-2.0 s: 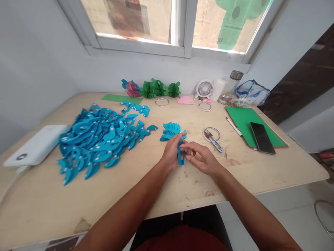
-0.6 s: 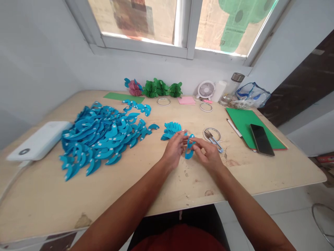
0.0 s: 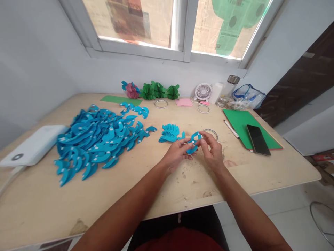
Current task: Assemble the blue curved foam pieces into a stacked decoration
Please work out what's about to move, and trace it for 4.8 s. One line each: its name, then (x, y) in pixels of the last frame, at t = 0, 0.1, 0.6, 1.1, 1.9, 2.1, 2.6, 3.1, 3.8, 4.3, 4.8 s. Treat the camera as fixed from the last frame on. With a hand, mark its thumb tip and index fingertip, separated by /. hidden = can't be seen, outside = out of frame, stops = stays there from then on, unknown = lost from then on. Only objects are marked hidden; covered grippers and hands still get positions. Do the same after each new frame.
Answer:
joined blue curved foam pieces: (194, 143) (194, 143) (191, 144) (185, 140) (188, 140) (188, 141) (188, 141) (188, 140) (187, 138) (185, 136) (189, 139)
left hand: (195, 144)/(195, 141) (193, 143)/(194, 144) (194, 144)/(194, 146) (190, 140)/(188, 141) (190, 142)/(189, 142) (191, 143)/(190, 143) (190, 143)/(191, 141) (191, 143)/(190, 139) (188, 142)/(186, 134) (187, 141)/(183, 132) (192, 143)/(188, 135)
right hand: (202, 141)/(199, 133) (202, 142)/(199, 133) (202, 143)/(198, 135) (199, 143)/(192, 144) (194, 145)/(193, 147) (194, 145)/(193, 147) (194, 146)/(193, 148) (193, 146)/(192, 148) (192, 143)/(189, 145) (194, 143)/(191, 142) (192, 145)/(193, 147)

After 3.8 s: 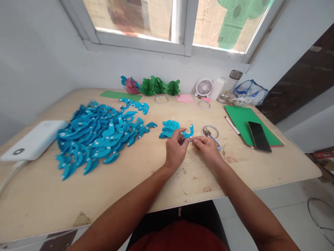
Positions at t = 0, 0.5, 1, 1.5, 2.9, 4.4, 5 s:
joined blue curved foam pieces: (187, 134) (185, 132) (190, 135) (188, 136) (194, 141) (180, 138) (182, 137)
left hand: (188, 139)/(187, 130) (187, 137)/(184, 128) (192, 139)/(189, 131) (192, 139)/(188, 132) (195, 139)/(195, 133) (113, 130)/(109, 123) (179, 144)/(179, 142)
right hand: (193, 140)/(190, 142) (195, 139)/(192, 138) (192, 141)/(193, 144) (198, 139)/(196, 139) (199, 136)/(199, 138) stops

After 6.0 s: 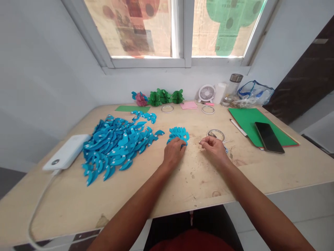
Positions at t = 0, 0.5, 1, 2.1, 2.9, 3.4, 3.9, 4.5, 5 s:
joined blue curved foam pieces: (185, 140) (194, 141) (194, 143) (191, 152) (189, 162) (188, 161) (187, 162) stops
left hand: (184, 146)/(186, 147) (186, 144)/(189, 144) (188, 146)/(191, 146) (191, 144)/(191, 144) (193, 153)/(192, 153) (192, 153)/(191, 153) (191, 153)/(191, 154) stops
right hand: (200, 142)/(201, 144) (199, 143)/(199, 143) (200, 143)/(201, 146) (195, 150)/(194, 151) (195, 148)/(194, 149) (196, 149)/(193, 150) (195, 150)/(192, 152) stops

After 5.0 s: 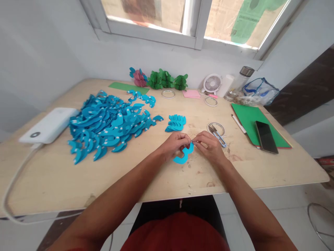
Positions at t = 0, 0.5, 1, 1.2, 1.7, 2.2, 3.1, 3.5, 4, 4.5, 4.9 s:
joined blue curved foam pieces: (185, 154) (186, 154) (187, 149) (189, 149) (193, 147) (189, 142) (185, 142) (184, 142) (184, 142) (184, 142) hidden
small thread snips: (218, 136) (218, 136) (218, 136) (218, 136) (218, 136) (216, 131) (231, 130) (235, 131) (233, 128) (229, 129) (229, 130)
thin roll of white tape: (216, 129) (216, 129) (216, 129) (216, 129) (216, 129) (216, 129) (216, 129) (218, 128) (214, 123) (216, 119) (216, 120)
left hand: (189, 144)/(190, 146) (189, 144)/(189, 145) (190, 139)/(188, 142) (191, 139)/(191, 143) (195, 145)/(196, 147) (192, 140)/(191, 140) (193, 139)/(196, 139) (221, 137)/(220, 138) (211, 130)/(213, 123) (210, 125)/(214, 119) (208, 126)/(214, 120)
right hand: (195, 143)/(192, 144) (195, 142)/(193, 142) (197, 139)/(195, 140) (198, 137)/(195, 140) (197, 138)/(199, 141) (212, 131)/(212, 130) (232, 125)/(234, 122) (237, 124)/(238, 122) (234, 123)/(234, 119) (230, 123)/(224, 121) (229, 124)/(223, 121)

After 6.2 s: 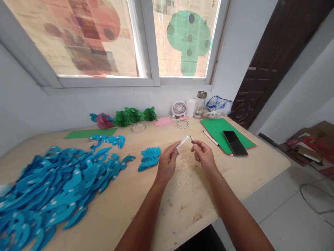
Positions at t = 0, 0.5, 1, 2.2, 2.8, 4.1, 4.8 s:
right hand: (194, 145)/(192, 143) (191, 147)/(190, 143) (192, 147)/(191, 144) (191, 148)/(190, 144) stops

